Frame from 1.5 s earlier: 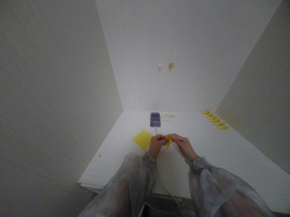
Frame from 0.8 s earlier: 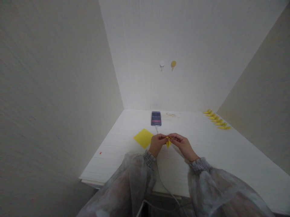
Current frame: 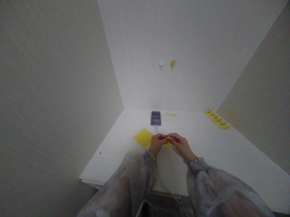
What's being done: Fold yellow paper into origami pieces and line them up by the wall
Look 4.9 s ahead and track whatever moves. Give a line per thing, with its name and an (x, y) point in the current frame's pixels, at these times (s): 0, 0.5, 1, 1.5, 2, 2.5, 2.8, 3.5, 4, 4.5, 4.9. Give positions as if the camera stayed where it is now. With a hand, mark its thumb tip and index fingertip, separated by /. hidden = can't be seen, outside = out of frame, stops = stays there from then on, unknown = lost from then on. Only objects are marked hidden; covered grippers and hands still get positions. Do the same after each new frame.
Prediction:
left hand: (169, 140)/(168, 137) (171, 141)/(169, 138) (171, 142)/(169, 139) (171, 142)/(170, 140) (171, 143)/(171, 140) (170, 142)/(170, 139) (171, 141)/(171, 139) (173, 144)/(171, 141) (173, 144)/(170, 143) stops
right hand: (170, 140)/(168, 136) (170, 140)/(167, 138) (170, 140)/(168, 139) (170, 141)/(168, 141) (171, 140)/(170, 142) (174, 138)/(170, 137) (171, 140)/(169, 140) (170, 140)/(168, 140) (170, 140)/(168, 143) (169, 141)/(168, 143) (174, 139)/(168, 140)

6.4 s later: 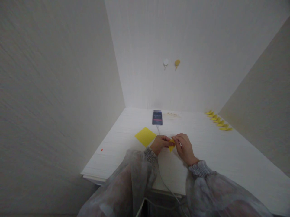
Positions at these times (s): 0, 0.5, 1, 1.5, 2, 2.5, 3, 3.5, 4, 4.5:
left hand: (174, 144)/(172, 143) (173, 145)/(171, 143) (173, 143)/(171, 142) (170, 140)/(169, 139) (170, 140)/(169, 138) (170, 141)/(167, 138) (170, 141)/(169, 138) (171, 141)/(168, 139) (168, 141)/(169, 138) (169, 138)/(169, 138)

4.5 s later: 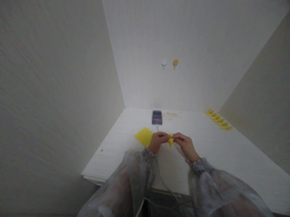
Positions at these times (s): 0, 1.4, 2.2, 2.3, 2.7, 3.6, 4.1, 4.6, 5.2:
partly folded yellow origami paper: (171, 140) (168, 140) (167, 137) (167, 137) (167, 138) (168, 140) (167, 138) (167, 132) (168, 134)
left hand: (169, 136)/(169, 136) (169, 136)/(162, 132) (168, 135)/(162, 131) (167, 135)/(161, 131) (166, 134)/(161, 131) (168, 135)/(163, 133) (166, 133)/(160, 132) (163, 130)/(160, 131) (166, 131)/(166, 127)
right hand: (174, 139)/(172, 138) (171, 138)/(173, 133) (167, 144)/(166, 143) (167, 144)/(166, 142) (167, 146)/(167, 143) (169, 137)/(168, 142) (167, 145)/(167, 142) (173, 137)/(171, 138) (171, 142)/(170, 139)

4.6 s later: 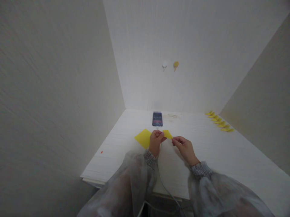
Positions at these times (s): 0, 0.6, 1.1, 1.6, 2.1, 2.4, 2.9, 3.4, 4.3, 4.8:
partly folded yellow origami paper: (168, 134) (169, 136) (171, 139) (171, 140) (170, 139) (169, 139) (169, 140) (168, 140) (170, 141) (172, 141)
left hand: (164, 133)/(161, 133) (166, 134)/(167, 129) (168, 136)/(171, 132) (168, 136)/(171, 133) (167, 134)/(170, 133) (167, 134)/(169, 133) (167, 135)/(168, 136) (167, 135)/(169, 137) (169, 136)/(172, 134) (172, 139)/(172, 133)
right hand: (173, 139)/(172, 141) (171, 144)/(170, 142) (174, 144)/(173, 134) (172, 146)/(171, 134) (172, 146)/(170, 134) (174, 143)/(171, 139) (174, 144)/(170, 140) (173, 144)/(169, 140) (175, 141)/(171, 140) (176, 140)/(173, 140)

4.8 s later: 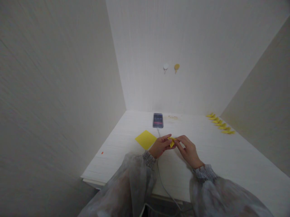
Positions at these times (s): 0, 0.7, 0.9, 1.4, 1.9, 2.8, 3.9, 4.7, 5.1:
partly folded yellow origami paper: (172, 142) (172, 142) (172, 142) (173, 143) (171, 144) (174, 146) (174, 148) stops
left hand: (172, 140)/(173, 135) (174, 146)/(172, 136) (174, 145)/(173, 141) (173, 145)/(171, 145) (170, 140)/(166, 135) (168, 136)/(171, 136) (169, 137)/(172, 137) (172, 140)/(174, 140) (171, 139)/(173, 139)

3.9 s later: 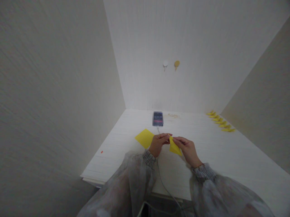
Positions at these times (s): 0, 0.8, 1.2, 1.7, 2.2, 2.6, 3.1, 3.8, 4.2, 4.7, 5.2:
left hand: (169, 136)/(172, 135) (172, 138)/(174, 138) (171, 138)/(173, 138) (169, 136)/(171, 137) (168, 135)/(169, 137) (170, 138)/(168, 131) (170, 137)/(163, 131) (169, 137)/(164, 129) (168, 136)/(163, 129) (162, 130)/(160, 128) (169, 136)/(165, 131)
right hand: (174, 140)/(172, 139) (174, 141)/(172, 142) (174, 141)/(171, 141) (171, 142)/(169, 140) (170, 141)/(168, 138) (173, 140)/(171, 138) (171, 140)/(169, 138) (171, 142)/(169, 139) (170, 143)/(168, 141) (170, 145)/(167, 142) (170, 147)/(167, 145)

